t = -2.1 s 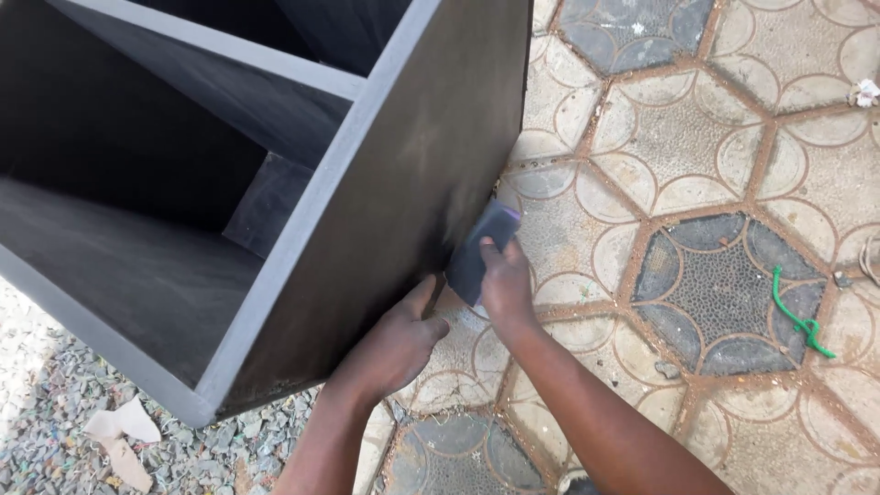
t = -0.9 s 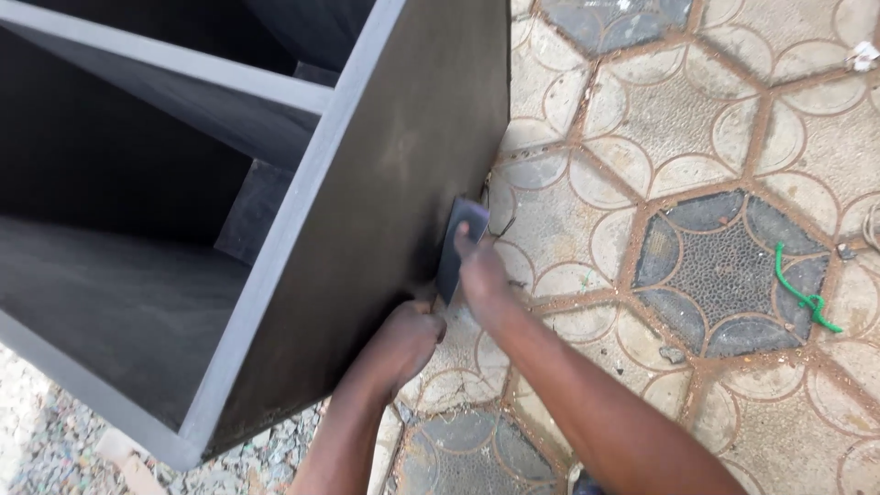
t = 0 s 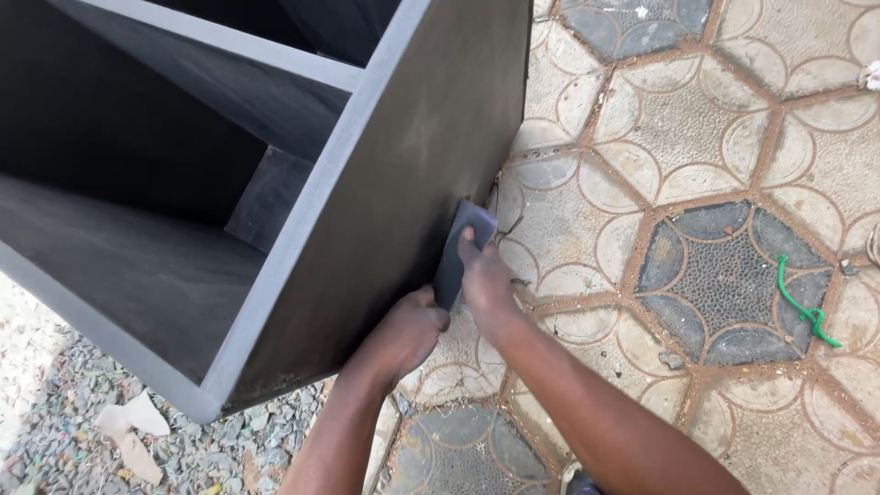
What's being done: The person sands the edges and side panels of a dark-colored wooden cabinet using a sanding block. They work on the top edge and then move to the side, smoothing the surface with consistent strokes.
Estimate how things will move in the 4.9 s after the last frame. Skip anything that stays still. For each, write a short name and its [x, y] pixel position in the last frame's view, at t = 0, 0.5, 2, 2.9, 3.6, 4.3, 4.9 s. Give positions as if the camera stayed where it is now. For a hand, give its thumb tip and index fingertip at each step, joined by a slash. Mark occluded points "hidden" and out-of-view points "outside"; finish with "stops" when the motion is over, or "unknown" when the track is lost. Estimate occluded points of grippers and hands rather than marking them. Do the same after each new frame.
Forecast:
left hand: [447, 315]/[452, 305] [444, 319]/[453, 308] [445, 320]/[452, 301] [462, 326]/[437, 273] [485, 346]/[478, 326] [451, 333]/[455, 346] [451, 321]/[458, 318]
right hand: [463, 227]/[466, 253] [463, 213]/[459, 239] [473, 214]/[472, 226] [465, 222]/[465, 235] [451, 233]/[467, 203] [464, 227]/[457, 234] [466, 230]/[457, 235]

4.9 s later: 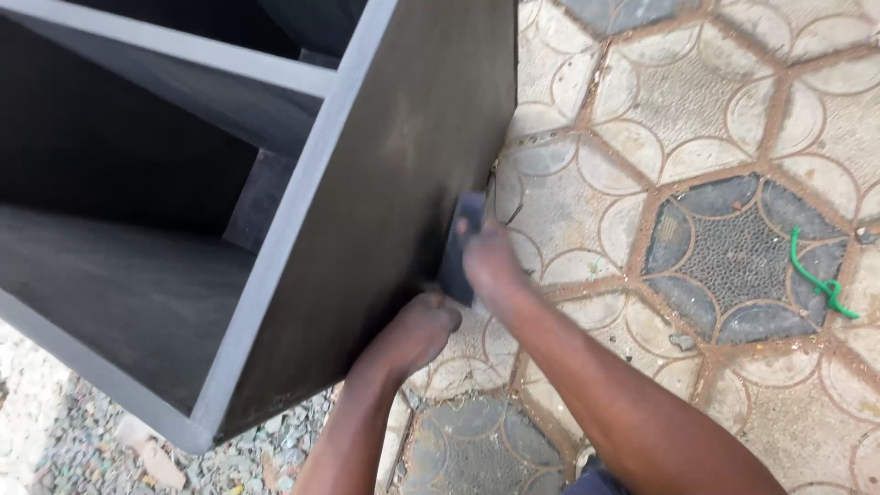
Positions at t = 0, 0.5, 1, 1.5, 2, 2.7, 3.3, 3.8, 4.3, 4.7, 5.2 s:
folded dark gray sandpaper: [461, 246] [462, 237] [482, 270] [530, 261] [500, 235] [471, 246] [468, 228] [470, 230] [465, 211] [468, 223] [461, 218]
left hand: [452, 317]/[460, 312] [451, 310]/[450, 287] [466, 302]/[452, 274] [460, 270]/[448, 249] [457, 283]/[437, 249] [480, 276]/[446, 250] [494, 259]/[472, 242] [476, 280]/[475, 255] [474, 287]/[479, 253] [474, 289]/[476, 264] [470, 285]/[480, 265]
right hand: [463, 222]/[455, 227] [457, 228]/[457, 217] [485, 245]/[485, 238] [515, 237]/[500, 237] [500, 220]/[493, 207] [462, 223]/[466, 220] [459, 206]/[464, 207] [463, 207]/[465, 205] [456, 198]/[462, 201] [469, 213]/[468, 213] [458, 207]/[459, 209]

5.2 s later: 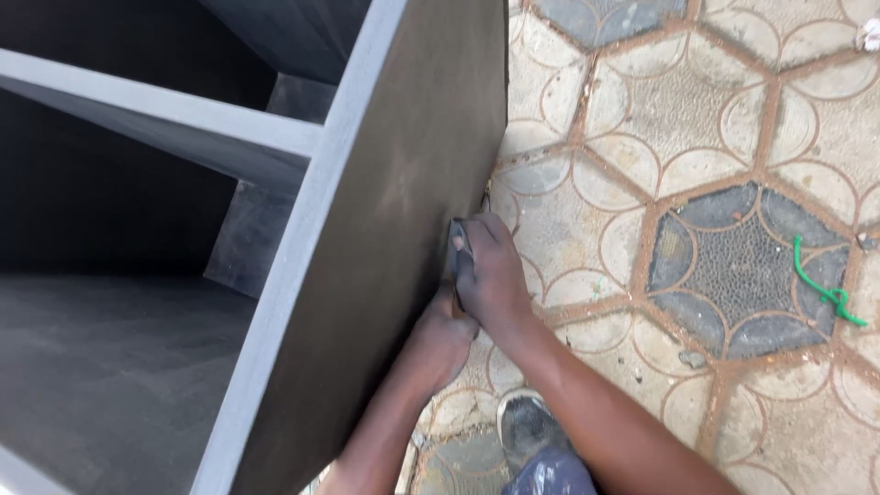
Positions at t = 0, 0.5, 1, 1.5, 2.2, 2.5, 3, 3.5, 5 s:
folded dark gray sandpaper: [459, 247] [458, 252] [457, 252] [459, 252] [462, 254] [462, 250] [458, 252] [464, 241] [490, 321]
left hand: [476, 323]/[484, 298] [468, 331]/[475, 312] [467, 336]/[472, 312] [477, 334]/[472, 311] [475, 331]/[479, 316] [476, 334]/[478, 301] [470, 340]/[471, 313] [474, 336]/[474, 319] [504, 318]/[484, 309]
right hand: [456, 237]/[456, 238] [455, 239]/[454, 241] [458, 232]/[459, 240] [461, 240]/[459, 239] [469, 244]/[460, 242] [465, 237]/[462, 241] [464, 235]/[458, 238] [462, 224]/[458, 229] [490, 270]/[478, 257]

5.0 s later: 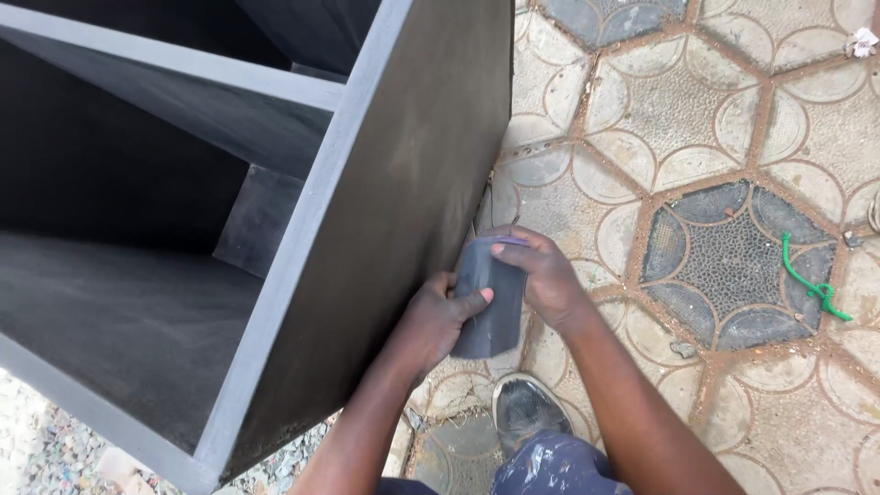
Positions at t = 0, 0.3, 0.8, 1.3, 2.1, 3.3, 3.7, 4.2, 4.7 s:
folded dark gray sandpaper: [488, 297] [456, 368] [446, 359] [480, 335] [515, 256] [467, 248] [470, 245] [466, 246] [453, 246]
left hand: [502, 293]/[483, 288] [462, 347]/[459, 339] [459, 339]/[457, 334] [467, 318]/[466, 313] [482, 297]/[485, 272] [483, 292]/[478, 300] [458, 262]/[474, 244] [471, 272]/[487, 268] [443, 256]/[448, 245]
right hand: [489, 246]/[479, 234] [445, 229]/[458, 204] [451, 237]/[462, 215] [536, 228]/[485, 230] [533, 235]/[527, 236] [470, 245]/[462, 211] [473, 245]/[465, 221] [466, 238]/[457, 214] [458, 250]/[448, 226]

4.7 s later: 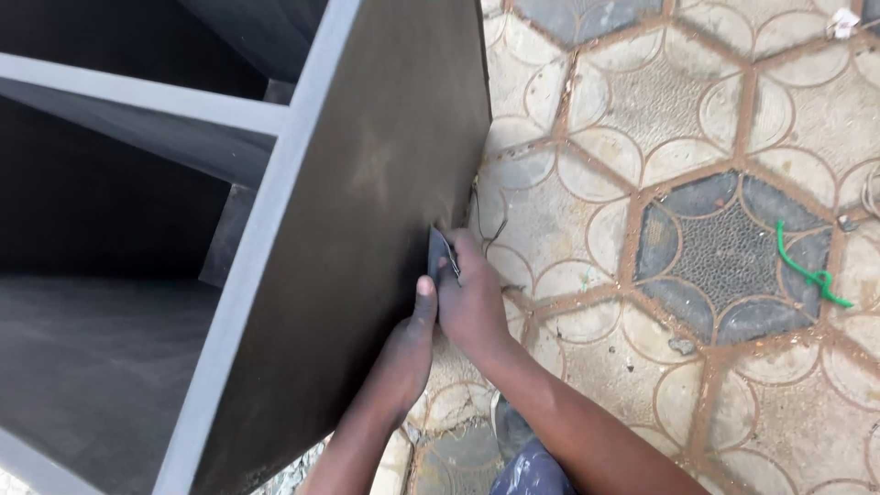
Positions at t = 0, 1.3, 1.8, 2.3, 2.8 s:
right hand: [445, 263]/[435, 239] [458, 274]/[446, 254] [429, 265]/[429, 241] [446, 269]/[434, 251] [451, 265]/[442, 243]

